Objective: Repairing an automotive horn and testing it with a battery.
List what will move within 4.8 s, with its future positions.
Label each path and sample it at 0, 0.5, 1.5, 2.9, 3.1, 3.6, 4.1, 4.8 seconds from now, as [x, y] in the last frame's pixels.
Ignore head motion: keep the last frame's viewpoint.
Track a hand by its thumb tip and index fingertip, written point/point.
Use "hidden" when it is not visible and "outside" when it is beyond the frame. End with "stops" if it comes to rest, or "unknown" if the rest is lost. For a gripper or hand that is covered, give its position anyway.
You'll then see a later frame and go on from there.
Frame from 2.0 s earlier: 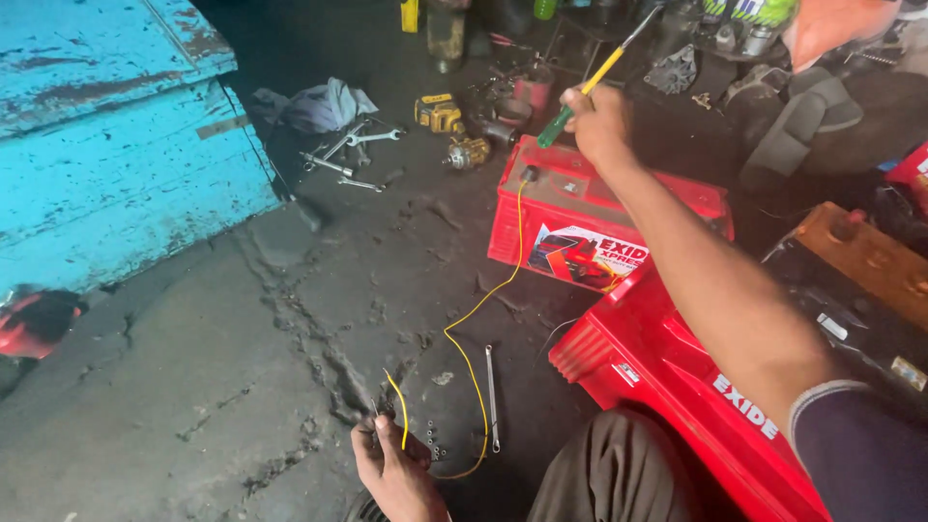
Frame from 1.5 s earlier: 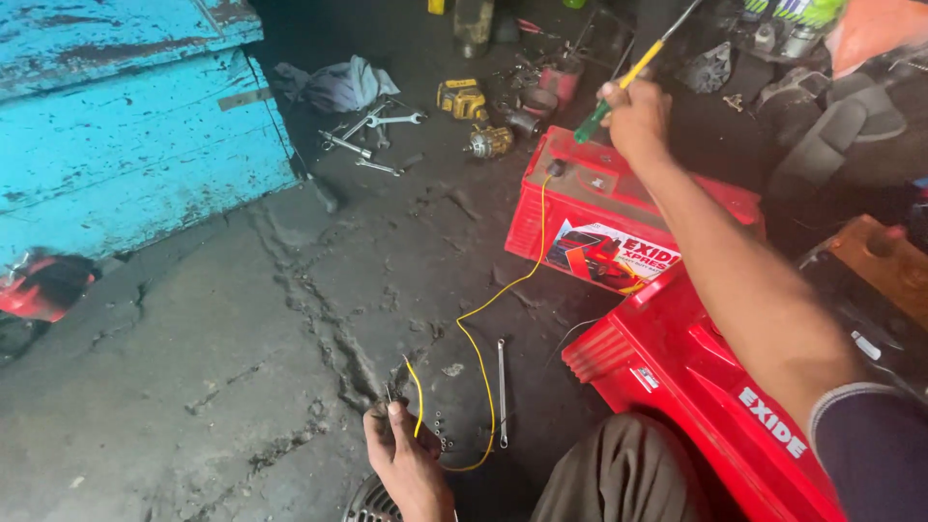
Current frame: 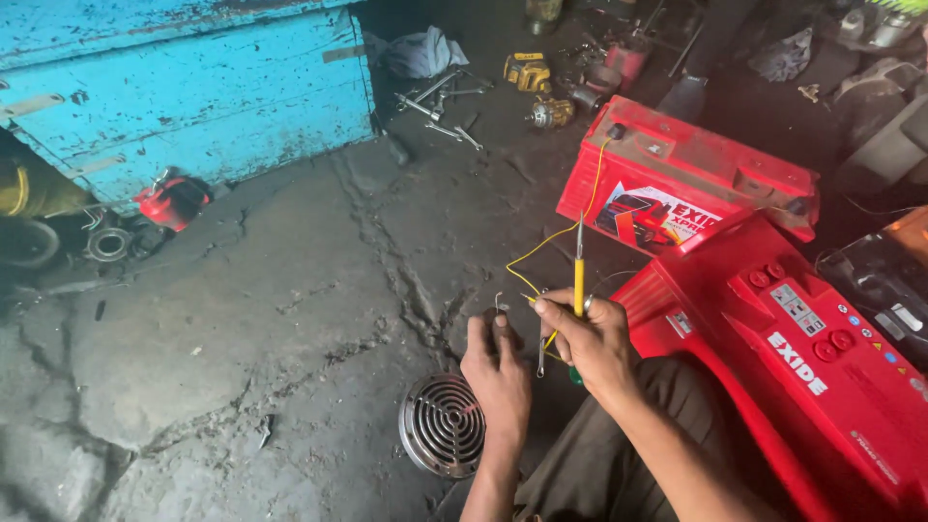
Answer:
yellow screwdriver with green handle: [579, 297] [563, 294] [568, 292] [626, 111] [619, 112] [633, 121] [555, 302] [608, 292]
small dark horn part with wire lead: [492, 322] [497, 320] [501, 324] [475, 329] [476, 329] [475, 319] [487, 328] [521, 319]
left hand: [501, 318]/[506, 326] [507, 319]/[513, 319] [512, 322]/[516, 322] [479, 321]/[491, 335] [482, 321]/[495, 334] [483, 313]/[494, 323] [498, 319]/[505, 327] [530, 315]/[528, 307]
right hand: [543, 307]/[537, 306] [533, 305]/[529, 303] [531, 305]/[527, 305] [612, 130]/[626, 127] [610, 136]/[619, 123] [604, 138]/[600, 140] [522, 321]/[509, 314] [563, 306]/[563, 305]

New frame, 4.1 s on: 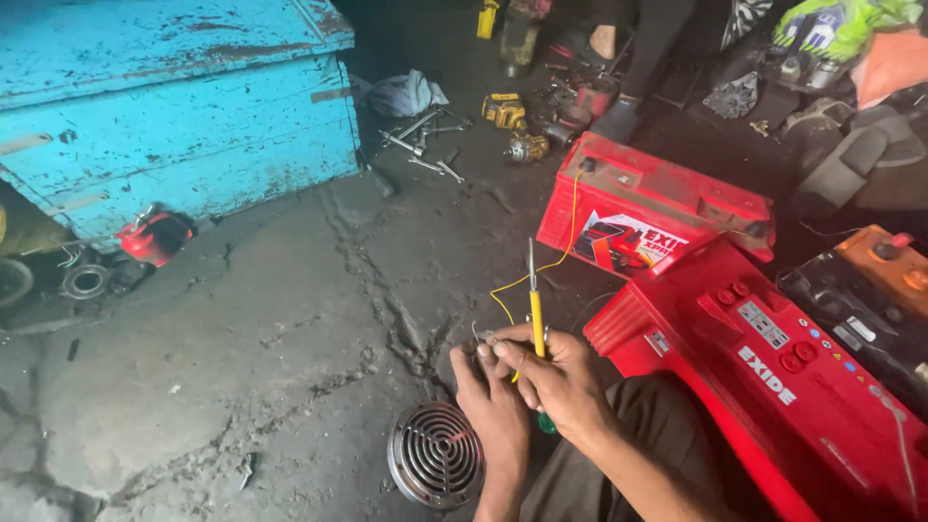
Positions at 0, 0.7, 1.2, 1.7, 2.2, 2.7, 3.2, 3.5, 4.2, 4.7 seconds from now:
yellow screwdriver with green handle: [538, 331] [586, 321] [583, 321] [590, 322] [597, 312] [684, 215] [765, 213] [760, 216] [722, 184] [573, 347]
yellow wire: [492, 293] [501, 301] [504, 299] [505, 298] [508, 298] [516, 291] [511, 281] [511, 280] [511, 286] [507, 292]
small dark horn part with wire lead: [474, 355] [507, 346] [510, 346] [511, 348] [513, 351] [493, 358] [489, 356] [492, 358] stops
thin grey wire: [596, 305] [596, 305] [596, 305] [596, 305] [596, 305] [596, 305] [582, 317] [583, 320] [605, 301] hidden
left hand: [484, 346]/[491, 354] [515, 343]/[513, 335] [519, 344]/[518, 338] [520, 344]/[518, 338] [522, 347]/[522, 344] [505, 355]/[512, 363] [499, 354]/[505, 362] [505, 354]/[509, 364] [508, 353]/[513, 361] [509, 349]/[510, 354]
right hand: [507, 348]/[495, 341] [546, 335]/[545, 333] [545, 327]/[544, 326] [542, 332]/[541, 331] [548, 327]/[547, 327] [651, 230]/[643, 239] [747, 232]/[772, 239] [741, 232]/[768, 240] [688, 209]/[686, 211] [539, 366]/[529, 359]

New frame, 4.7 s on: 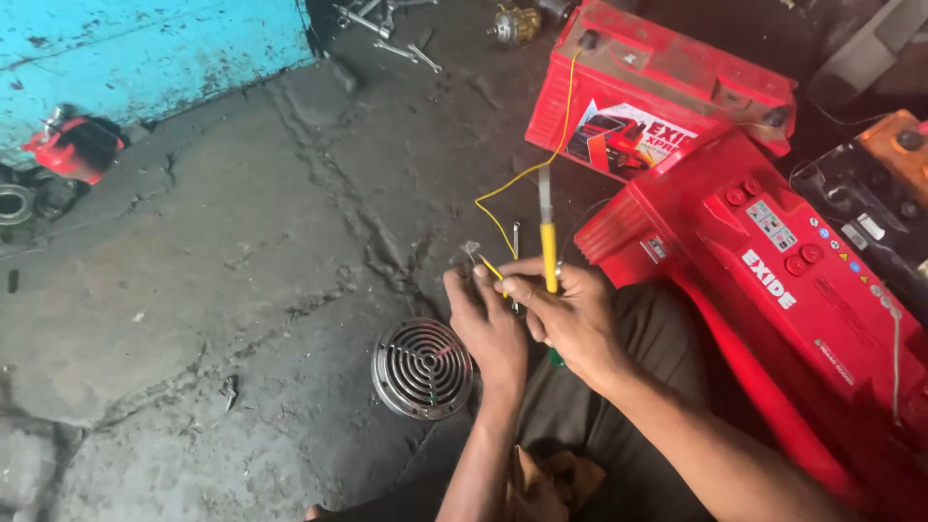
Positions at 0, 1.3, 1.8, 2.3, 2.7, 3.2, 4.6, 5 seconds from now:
yellow screwdriver with green handle: [550, 261] [554, 227] [556, 225] [555, 228] [565, 227] [557, 221] [559, 228] [559, 229]
small dark horn part with wire lead: [468, 277] [481, 272] [487, 272] [485, 275] [478, 276] [484, 276] stops
left hand: [481, 265]/[482, 271] [493, 270]/[497, 273] [501, 271]/[506, 277] [500, 273]/[505, 276] [491, 272]/[497, 281] [496, 272]/[502, 279] stops
right hand: [513, 283]/[502, 275] [512, 253]/[511, 247] [516, 250]/[514, 247] [514, 255]/[513, 252] [521, 254]/[519, 252] [516, 250]/[515, 247] [523, 253]/[522, 250] [523, 252]/[522, 250]

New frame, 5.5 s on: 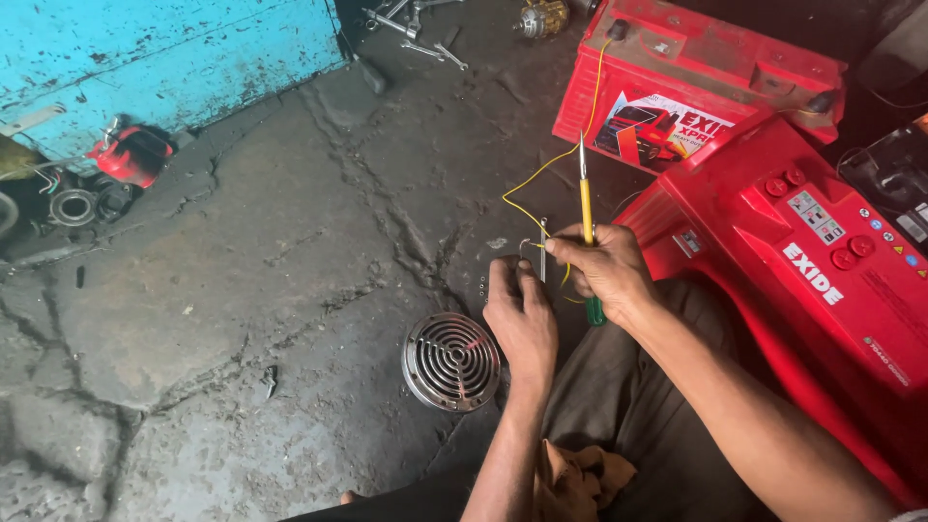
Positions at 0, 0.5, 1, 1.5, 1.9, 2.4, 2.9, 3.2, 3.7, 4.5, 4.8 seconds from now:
yellow screwdriver with green handle: [587, 220] [589, 218] [588, 230] [563, 268] [513, 343] [527, 407] [519, 392] [523, 380] [512, 378] [521, 372] [533, 380]
yellow wire: [505, 197] [505, 197] [493, 211] stops
round horn with chrome grille: [451, 361] [451, 361] [451, 361] [451, 361] [441, 380] [440, 401] [449, 402] [448, 411] [451, 415] [452, 414] [454, 433]
small dark horn part with wire lead: [513, 265] [514, 264] [503, 269] [381, 332] [397, 418] [411, 401] [416, 395] hidden hidden hidden hidden
left hand: [523, 262]/[530, 269] [525, 262]/[530, 269] [516, 267]/[521, 267] [397, 338]/[394, 322] [425, 394]/[410, 395] [434, 404]/[415, 386] [440, 386]/[412, 386] [456, 390]/[410, 373] [448, 378]/[426, 370] [449, 378]/[422, 376] [460, 399]/[422, 376]
right hand: [552, 245]/[551, 243] [553, 246]/[551, 243] [569, 246]/[570, 251] [552, 277]/[553, 277] [516, 359]/[506, 342] [549, 430]/[528, 409] [551, 408]/[537, 381] [553, 398]/[540, 372] [547, 394]/[526, 367] [536, 366]/[536, 376] [557, 384]/[549, 377]

